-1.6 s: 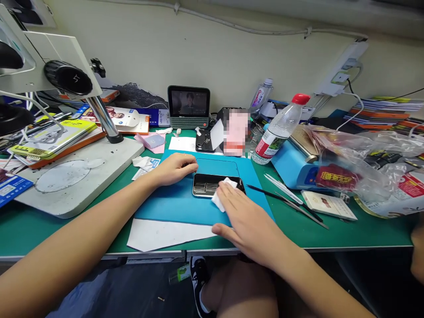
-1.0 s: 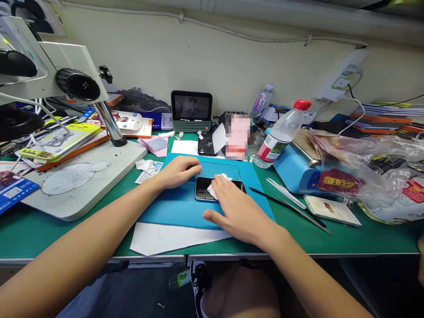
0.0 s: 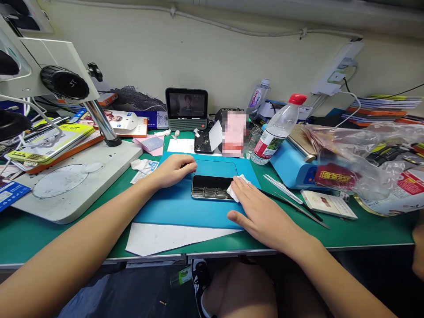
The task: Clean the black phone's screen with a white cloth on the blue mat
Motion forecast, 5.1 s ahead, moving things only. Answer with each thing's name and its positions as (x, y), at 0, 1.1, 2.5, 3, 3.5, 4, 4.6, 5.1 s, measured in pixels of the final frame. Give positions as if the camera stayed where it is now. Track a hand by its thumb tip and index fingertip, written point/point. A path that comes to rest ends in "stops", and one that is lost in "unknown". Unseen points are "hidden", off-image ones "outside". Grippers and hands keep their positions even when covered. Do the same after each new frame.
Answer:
white cloth: (236, 187) (235, 194) (237, 195) (194, 181) (234, 192) (200, 181) (225, 201) (237, 192)
left hand: (198, 164)/(192, 173) (201, 182)/(200, 168) (207, 205)/(209, 176) (195, 156)/(200, 156) (197, 159)/(201, 159) (196, 157)/(198, 157) (196, 158)/(198, 159) (196, 162)/(197, 162)
right hand: (225, 216)/(231, 184) (225, 223)/(228, 187) (229, 225)/(232, 189) (165, 223)/(185, 182) (220, 220)/(227, 186) (174, 203)/(196, 175) (212, 237)/(218, 196) (240, 199)/(229, 187)

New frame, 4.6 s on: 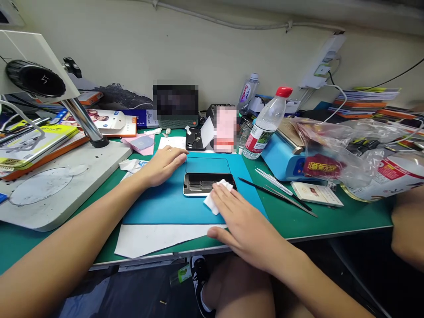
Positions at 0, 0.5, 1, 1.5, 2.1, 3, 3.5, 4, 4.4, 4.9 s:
white cloth: (216, 196) (228, 186) (243, 181) (250, 173) (257, 164) stops
clear glass screen protector: (207, 165) (207, 165) (207, 165) (209, 162) (210, 164) (211, 162) (211, 168) (212, 176) (212, 179) (212, 180)
left hand: (186, 154)/(189, 156) (187, 159)/(188, 159) (190, 161)/(190, 161) (177, 163)/(187, 157) (185, 164)/(194, 156) (197, 158)/(201, 158) (198, 162)/(200, 168) (198, 180)/(203, 171) (199, 185)/(202, 166) (195, 193)/(204, 170)
right hand: (204, 233)/(210, 192) (231, 193)/(221, 182) (254, 187)/(238, 183) (230, 155)/(218, 151) (224, 152)/(216, 148) (225, 148)/(220, 160) (221, 162)/(220, 172) (221, 183)/(215, 169) (221, 188)/(212, 165) (221, 194)/(210, 165)

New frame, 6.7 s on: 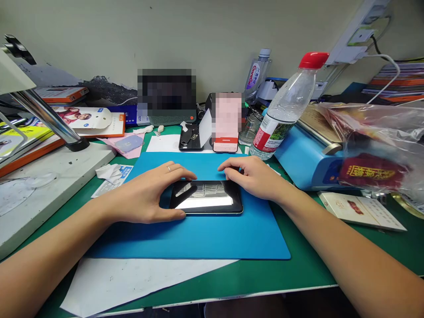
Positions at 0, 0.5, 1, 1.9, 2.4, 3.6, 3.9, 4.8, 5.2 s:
right hand: (226, 168)/(217, 172) (225, 168)/(216, 171) (222, 173)/(216, 173) (237, 214)/(225, 179) (239, 214)/(227, 181) (241, 213)/(228, 181) (240, 213)/(229, 182) (241, 213)/(230, 183) (241, 200)/(228, 183)

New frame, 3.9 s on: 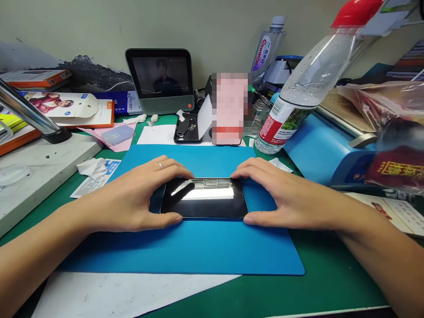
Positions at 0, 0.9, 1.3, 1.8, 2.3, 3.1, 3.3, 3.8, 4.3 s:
white cloth: (280, 165) (280, 165) (280, 165) (280, 165) (280, 165) (194, 203) (169, 191) (221, 190) (175, 190)
left hand: (180, 212)/(193, 180) (181, 212)/(193, 181) (180, 213)/(191, 180) (180, 212)/(193, 182) (178, 214)/(190, 168) (157, 226)/(181, 171) (157, 221)/(181, 172) stops
right hand: (244, 218)/(230, 179) (244, 217)/(232, 181) (245, 202)/(230, 180) (244, 201)/(230, 180) (271, 151)/(259, 154) (210, 198)/(206, 205) (176, 191)/(176, 195) (223, 194)/(226, 185) (174, 195)/(176, 178)

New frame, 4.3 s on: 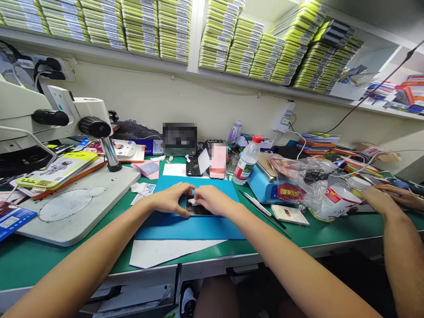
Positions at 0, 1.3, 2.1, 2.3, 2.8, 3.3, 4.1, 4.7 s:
white cloth: (193, 201) (202, 194) (201, 199) (203, 201) (206, 209) (216, 211) (219, 199) (212, 195)
right hand: (192, 204)/(191, 196) (199, 197)/(198, 190) (199, 203)/(198, 194) (184, 208)/(183, 201) (210, 210)/(210, 213) (218, 211)/(219, 216) (213, 200)/(212, 193) (211, 198)/(211, 192)

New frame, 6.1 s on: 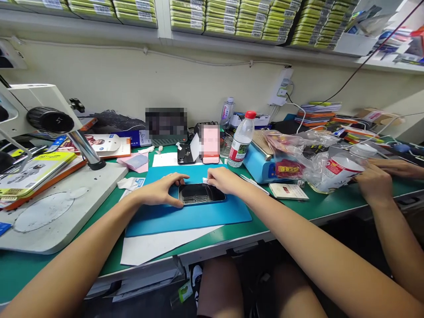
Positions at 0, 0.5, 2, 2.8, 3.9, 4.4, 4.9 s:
white cloth: (205, 181) hidden (209, 176) (210, 188) (214, 182) (214, 184) (216, 182)
left hand: (184, 204)/(189, 179) (184, 204)/(189, 179) (184, 205)/(191, 179) (191, 205)/(187, 186) stops

